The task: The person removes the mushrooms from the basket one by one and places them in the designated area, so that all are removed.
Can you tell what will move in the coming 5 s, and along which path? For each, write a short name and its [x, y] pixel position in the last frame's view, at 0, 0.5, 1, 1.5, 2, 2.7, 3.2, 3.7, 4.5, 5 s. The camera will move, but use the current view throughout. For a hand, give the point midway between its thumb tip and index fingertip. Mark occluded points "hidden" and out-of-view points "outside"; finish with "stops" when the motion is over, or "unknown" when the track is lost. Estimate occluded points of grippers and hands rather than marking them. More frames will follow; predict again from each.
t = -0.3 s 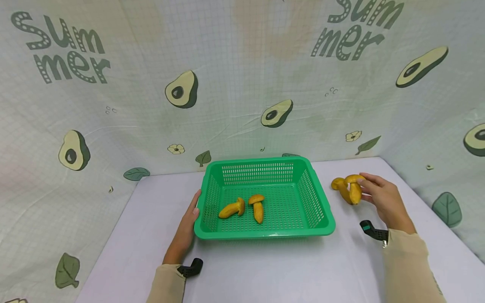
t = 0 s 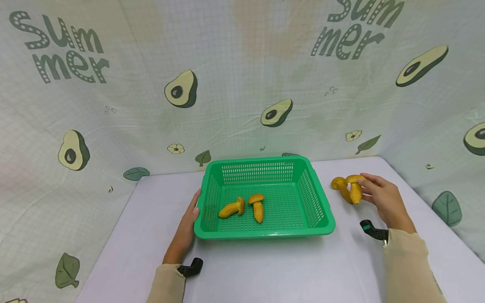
right hand: [365, 177] [369, 178] [370, 179] [368, 180] [368, 180] [368, 180] [369, 181] [373, 180] [378, 172] [358, 164]

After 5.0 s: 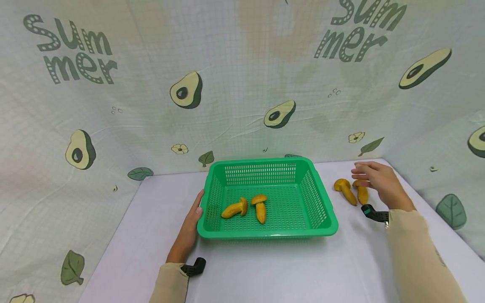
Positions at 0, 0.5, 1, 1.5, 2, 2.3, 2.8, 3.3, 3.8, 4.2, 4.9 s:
right hand: [361, 165] [339, 160] [316, 155] [296, 157] [281, 164] [271, 169] [267, 177] [264, 188] [262, 196] [261, 200] [259, 201]

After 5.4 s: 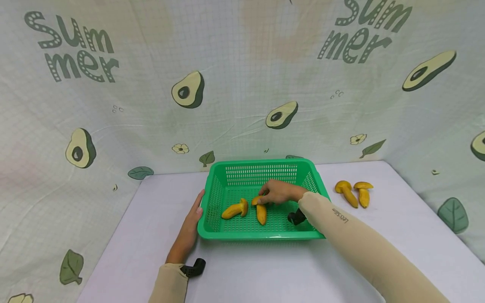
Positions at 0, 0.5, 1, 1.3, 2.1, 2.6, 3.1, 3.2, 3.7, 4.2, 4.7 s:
yellow mushroom: [261, 210] [260, 206] [262, 201] [263, 199] [263, 192] [267, 185] [268, 185] [268, 185] [271, 181] [279, 176] [290, 174]
right hand: [259, 202] [258, 199] [259, 192] [260, 189] [260, 183] [264, 175] [265, 174] [265, 174] [268, 170] [277, 163] [290, 161]

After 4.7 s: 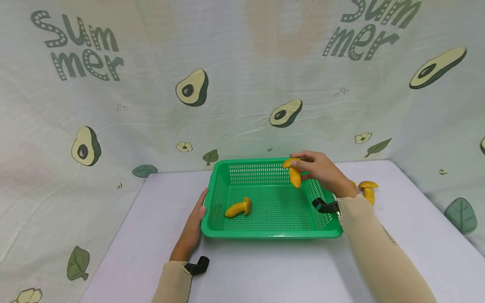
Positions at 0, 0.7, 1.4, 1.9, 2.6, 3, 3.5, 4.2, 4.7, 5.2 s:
yellow mushroom: [294, 173] [314, 178] [330, 185] [338, 190] [351, 200] [358, 205] [362, 210] [366, 215] [368, 219] [367, 221]
right hand: [294, 160] [316, 164] [332, 172] [343, 177] [357, 186] [364, 191] [367, 197] [371, 202] [374, 208] [373, 210]

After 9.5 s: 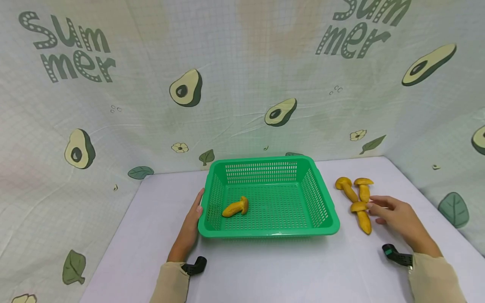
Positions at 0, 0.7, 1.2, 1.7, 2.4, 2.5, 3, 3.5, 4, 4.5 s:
right hand: [375, 204] [378, 195] [370, 194] [362, 195] [348, 194] [346, 193] [337, 183] [323, 172] [300, 164] [286, 166]

